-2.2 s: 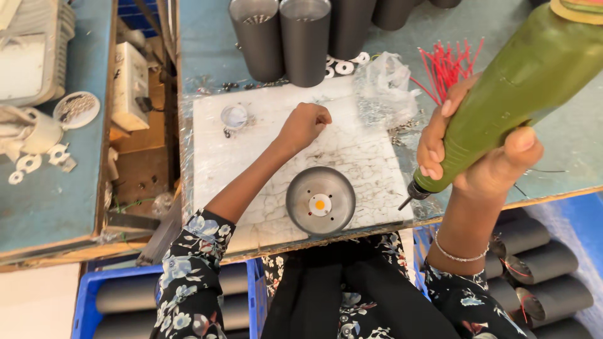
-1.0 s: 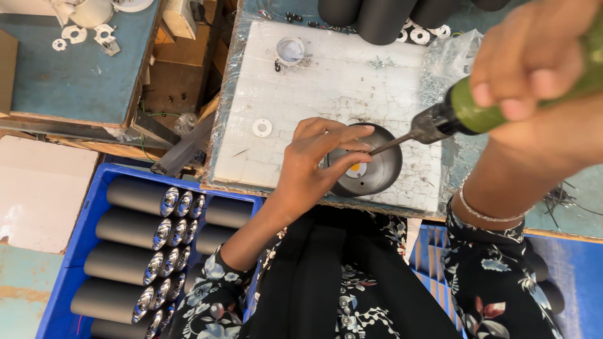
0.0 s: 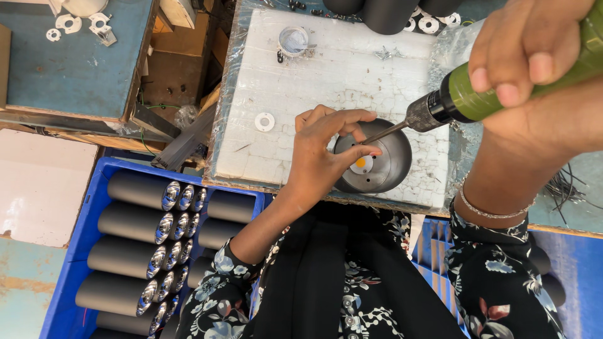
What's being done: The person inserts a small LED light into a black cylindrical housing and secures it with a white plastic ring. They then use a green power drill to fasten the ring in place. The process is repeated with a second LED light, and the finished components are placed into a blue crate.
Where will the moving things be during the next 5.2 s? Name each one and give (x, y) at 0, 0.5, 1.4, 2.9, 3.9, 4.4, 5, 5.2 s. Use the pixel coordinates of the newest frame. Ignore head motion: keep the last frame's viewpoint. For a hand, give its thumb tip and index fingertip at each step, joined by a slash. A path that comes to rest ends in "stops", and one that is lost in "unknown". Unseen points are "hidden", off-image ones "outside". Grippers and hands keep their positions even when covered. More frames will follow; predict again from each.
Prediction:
green power drill: (518, 80) (542, 68) (507, 47) (525, 97) (539, 93) (525, 113) (526, 121) (543, 93)
black cylindrical housing with LED and white ring: (373, 156) (373, 156) (381, 163) (383, 161) (386, 166) (390, 165) (389, 158) (388, 153)
small screw: (362, 143) (374, 152) hidden hidden hidden hidden hidden hidden
left hand: (379, 155)/(372, 118) (375, 195)/(357, 102) (393, 208)/(347, 116) (395, 205)/(363, 121) (353, 212)/(339, 177) (355, 190)/(338, 182) (353, 183)/(341, 181) (359, 189)/(355, 170)
right hand: outside/(534, 60) outside/(515, 54) outside/(451, 60) outside/(479, 93) outside/(514, 79) outside/(502, 100) outside/(477, 115) outside/(460, 108)

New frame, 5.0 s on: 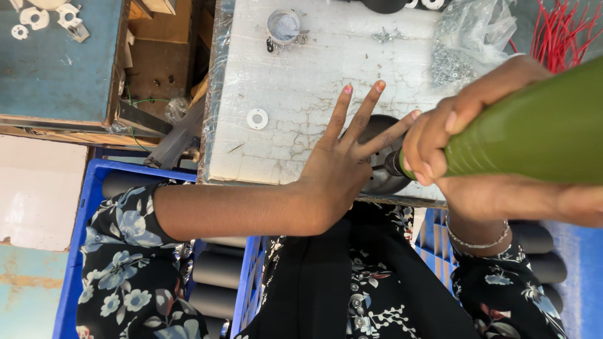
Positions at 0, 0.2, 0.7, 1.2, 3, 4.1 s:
black cylindrical housing with LED and white ring: (379, 155) (378, 150) (373, 159) (373, 155) (331, 150) outside
left hand: (342, 183)/(329, 182) (348, 189)/(343, 169) (358, 214)/(334, 110) (381, 199)/(339, 117) (330, 196)/(321, 155) (339, 129)/(331, 142)
right hand: outside/(467, 119) outside/(447, 116) outside/(487, 72) outside/(448, 57) (515, 8)/outside outside

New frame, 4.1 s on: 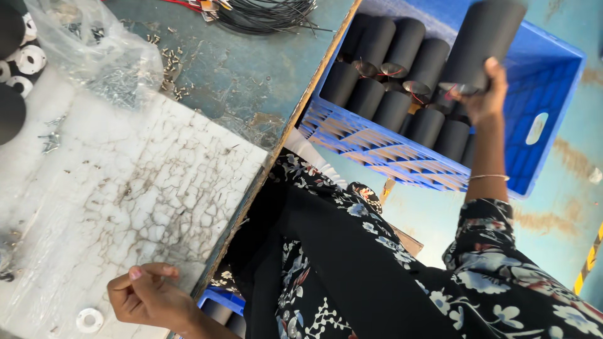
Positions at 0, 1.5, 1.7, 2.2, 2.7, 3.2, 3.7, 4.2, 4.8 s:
black cylindrical housing: (9, 113) (9, 113) outside (181, 141) (173, 179) (165, 191) (146, 201) (56, 306) (56, 306)
LED chip with red and black wires: hidden hidden hidden hidden hidden hidden outside (115, 78) (74, 239)
left hand: (133, 271)/(148, 278) (191, 239)/(202, 246) (185, 239)/(199, 247) (171, 248)/(62, 270) (196, 217)/(91, 224) (197, 219)/(96, 219) (171, 250)/(82, 238) (53, 306)/outside outside

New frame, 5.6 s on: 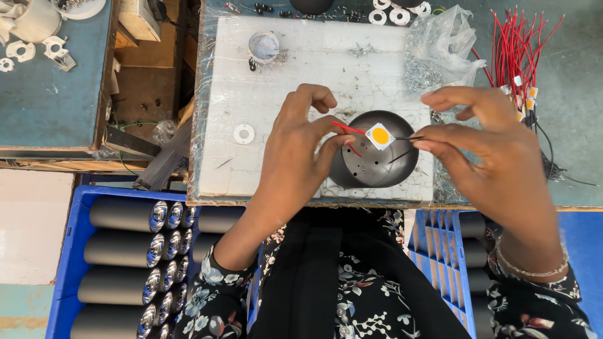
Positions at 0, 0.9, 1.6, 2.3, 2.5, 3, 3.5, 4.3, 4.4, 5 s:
LED chip with red and black wires: (380, 137) (379, 136) (374, 137) (380, 136) (382, 133) (393, 139) (383, 138) (343, 152) stops
left hand: (351, 140)/(341, 132) (349, 137)/(346, 124) (351, 136)/(347, 126) (354, 140)/(353, 134) (352, 148)/(351, 146) (351, 151)/(357, 121) (356, 135)/(359, 132) (321, 164)/(320, 153) (328, 165)/(324, 150) (336, 157)/(338, 142)
right hand: (420, 145)/(419, 131) (405, 144)/(405, 129) (400, 150)/(394, 136) (400, 150)/(394, 137) (393, 158)/(394, 146) (389, 157)/(393, 150) (390, 149)/(392, 143) (365, 155)/(360, 150) (365, 158)/(360, 151) (365, 157)/(369, 146)

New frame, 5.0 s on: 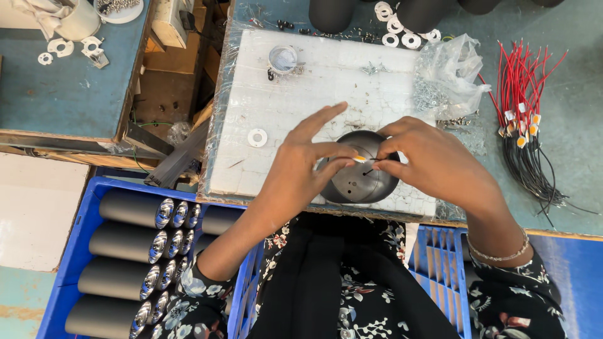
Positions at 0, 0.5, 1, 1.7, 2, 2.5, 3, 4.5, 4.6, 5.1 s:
small paste spatula: hidden hidden hidden (294, 59) (292, 54) (288, 48) hidden (305, 53) stops
right hand: (377, 169)/(381, 160) (340, 82)/(334, 69) (296, 56)/(293, 53) (301, 50)/(301, 51) (295, 47)/(296, 47) (293, 40)/(293, 40) (300, 54)/(288, 53) (317, 50)/(314, 49) (319, 52)/(316, 50) (319, 54)/(315, 54)

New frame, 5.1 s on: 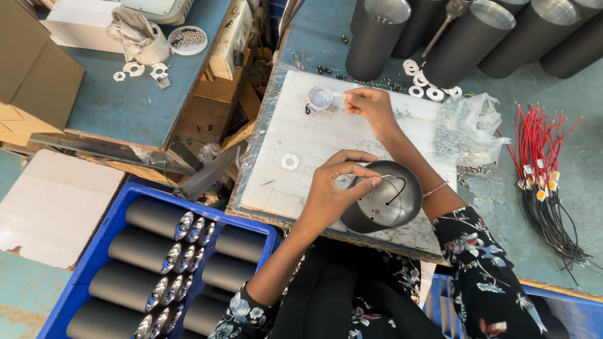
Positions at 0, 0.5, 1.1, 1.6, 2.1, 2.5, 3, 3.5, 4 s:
small paste spatula: (338, 94) (364, 103) (404, 154) (388, 175) (385, 180) (398, 178) (393, 183) (400, 180) (398, 187)
left hand: (377, 184)/(377, 176) (374, 182)/(376, 177) (364, 172)/(370, 180) (364, 172)/(373, 179) (362, 171)/(373, 177) (366, 175)/(376, 181) stops
right hand: (350, 96)/(346, 96) (376, 102)/(372, 102) (424, 160)/(419, 153) (401, 196)/(399, 184) (406, 208)/(396, 189) (417, 188)/(415, 176) (421, 198)/(406, 187) (424, 196)/(413, 185) (423, 200)/(416, 189)

